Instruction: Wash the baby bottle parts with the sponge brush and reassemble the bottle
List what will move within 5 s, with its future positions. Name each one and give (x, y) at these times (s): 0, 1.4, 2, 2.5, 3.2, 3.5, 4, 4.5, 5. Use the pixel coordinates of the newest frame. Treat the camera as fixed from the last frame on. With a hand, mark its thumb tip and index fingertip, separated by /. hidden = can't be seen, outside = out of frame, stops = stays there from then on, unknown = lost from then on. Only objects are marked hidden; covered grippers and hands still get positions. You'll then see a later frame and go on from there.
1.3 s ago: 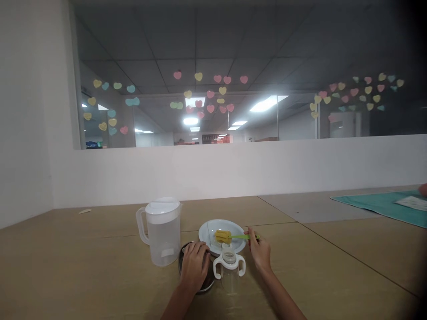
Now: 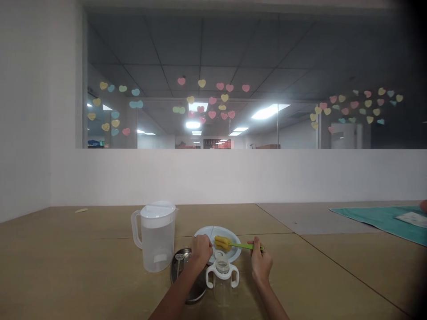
yellow sponge brush with green handle: (239, 245) (221, 246) (240, 245) (235, 250) (229, 246) (231, 244) (244, 243) stops
white screw collar ring: (220, 255) (220, 255) (220, 255) (209, 251) (196, 257) (193, 260) (196, 262) (198, 273) (198, 272)
clear dome bottle cap: hidden (187, 259) (194, 273) (192, 266) (190, 258) stops
left hand: (207, 245)/(211, 246) (192, 253)/(192, 246) (196, 268)/(192, 278) (198, 261)/(199, 251) (192, 257)/(196, 256) (186, 260)/(192, 257) (199, 266)/(201, 252) (203, 273)/(200, 268) (201, 270)/(198, 267)
right hand: (257, 235)/(248, 243) (241, 233)/(237, 240) (254, 234)/(248, 243) (257, 234)/(246, 244) (257, 233)/(246, 242) (254, 231)/(246, 240) (266, 237)/(255, 240) stops

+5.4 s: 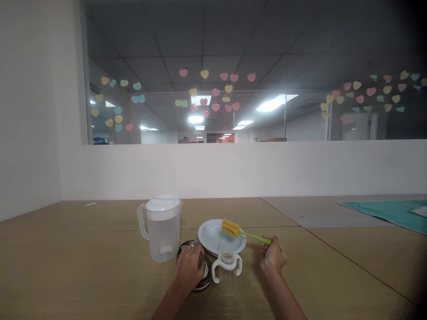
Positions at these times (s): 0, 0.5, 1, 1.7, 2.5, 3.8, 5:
yellow sponge brush with green handle: (250, 236) (249, 236) (239, 219) (259, 263) (266, 268) stops
clear baby bottle with white handles: (227, 274) (228, 272) (223, 236) (227, 273) stops
silicone nipple with weighted straw: (185, 251) (185, 251) (185, 251) (185, 251) hidden (215, 242) (210, 245)
thin wire straw brush: (220, 242) (220, 242) (220, 242) (220, 242) (226, 234) (234, 232) (222, 237)
left hand: (199, 259)/(203, 258) (235, 270)/(224, 242) (231, 236)/(232, 212) (233, 271)/(230, 246) (183, 255)/(185, 254) (216, 243)/(220, 245) (214, 243)/(218, 242)
right hand: (275, 234)/(265, 236) (273, 214)/(269, 226) (245, 189)/(242, 206) (270, 267)/(270, 272) (232, 223)/(227, 223) (232, 233)/(230, 233) (215, 241)/(209, 240)

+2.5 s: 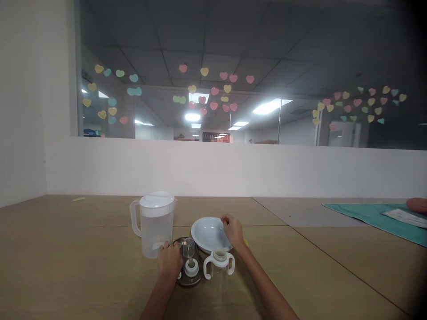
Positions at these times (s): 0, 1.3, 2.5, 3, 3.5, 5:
silicone nipple with weighted straw: hidden (208, 238) (203, 241) (204, 245) (210, 244) (203, 231)
thin wire straw brush: (220, 231) (230, 229) (217, 234) (216, 237) hidden (225, 230)
left hand: (176, 251)/(178, 249) (209, 240)/(212, 241) (207, 239)/(210, 239) (209, 239)/(213, 240) (213, 240)/(218, 240) (204, 234)/(204, 233)
right hand: (224, 220)/(220, 220) (225, 230)/(223, 230) (208, 237)/(202, 236) (209, 237)/(203, 236) (219, 246)/(210, 241) (236, 225)/(240, 219)

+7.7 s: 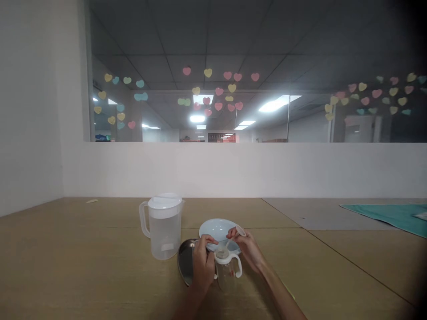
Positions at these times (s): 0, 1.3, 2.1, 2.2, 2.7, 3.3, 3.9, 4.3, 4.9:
clear baby bottle with white handles: (225, 270) (228, 274) (229, 281) (234, 284) (227, 275) (230, 275) (223, 273) stops
white screw collar ring: hidden (206, 272) hidden hidden hidden (236, 255) (224, 254) stops
silicone nipple with weighted straw: (229, 240) (228, 257) (227, 256) (227, 256) (227, 256) hidden hidden (227, 246) (225, 246)
thin wire straw brush: (229, 236) (225, 241) (220, 242) (227, 241) (227, 237) (227, 240) hidden hidden (232, 238)
left hand: (211, 254)/(215, 242) (200, 258)/(205, 261) (220, 261)/(223, 265) (226, 265)/(227, 272) (222, 261)/(226, 262) (224, 258)/(229, 246) (229, 266)/(217, 237) (231, 268)/(217, 238) (225, 263)/(223, 246)
right hand: (234, 238)/(232, 235) (235, 239)/(227, 243) (226, 257)/(216, 244) (233, 261)/(223, 250) (250, 240)/(246, 235) (230, 243)/(230, 235) (226, 243)/(218, 236) (230, 244)/(227, 232) (227, 263)/(219, 256)

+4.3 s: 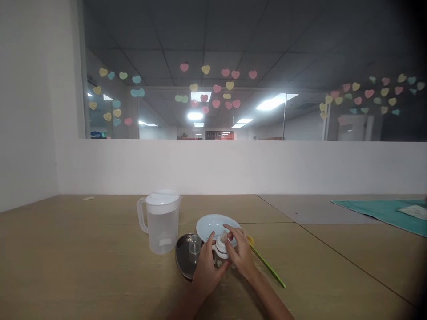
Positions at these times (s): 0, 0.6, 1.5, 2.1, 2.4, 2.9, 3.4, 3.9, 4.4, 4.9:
thin wire straw brush: hidden (228, 231) hidden hidden hidden hidden hidden hidden hidden (217, 235)
left hand: (226, 260)/(214, 233) (221, 256)/(219, 239) (224, 260)/(217, 238) (228, 261)/(215, 234) (227, 261)/(216, 234) (227, 260)/(217, 235) (228, 259)/(217, 235) (228, 260)/(217, 234) (223, 259)/(216, 235) (194, 248)/(195, 243)
right hand: (226, 238)/(223, 226) (223, 255)/(216, 248) (230, 244)/(228, 232) (234, 239)/(230, 233) (229, 240)/(224, 239) (228, 245)/(223, 239) (227, 249)/(221, 240) (223, 249)/(218, 242) (218, 245)/(218, 237) (220, 246)/(220, 238)

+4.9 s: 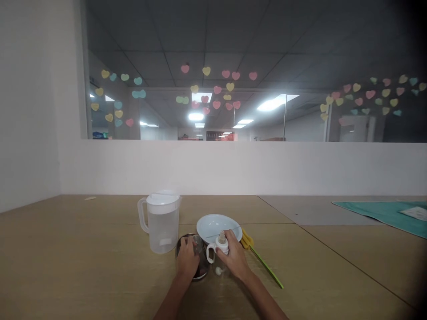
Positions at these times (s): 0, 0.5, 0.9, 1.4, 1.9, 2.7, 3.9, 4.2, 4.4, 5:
clear dome bottle cap: (193, 244) (192, 242) (218, 248) (222, 237) stops
thin wire straw brush: (217, 236) (226, 231) hidden hidden hidden hidden hidden hidden hidden hidden
left hand: (193, 248)/(195, 243) (192, 238)/(193, 238) (216, 259)/(213, 255) (221, 257)/(214, 232) (219, 256)/(215, 232) (221, 257)/(214, 232) (223, 263)/(219, 233) (222, 263)/(219, 233) (222, 263)/(216, 232) (225, 262)/(215, 232)
right hand: (220, 246)/(220, 239) (219, 247)/(219, 234) (219, 257)/(221, 236) (218, 242)/(223, 228) (218, 242)/(221, 237) (221, 242)/(224, 230) (232, 236)/(227, 226) (229, 232)/(221, 230) (230, 232)/(221, 242) (225, 241)/(223, 222)

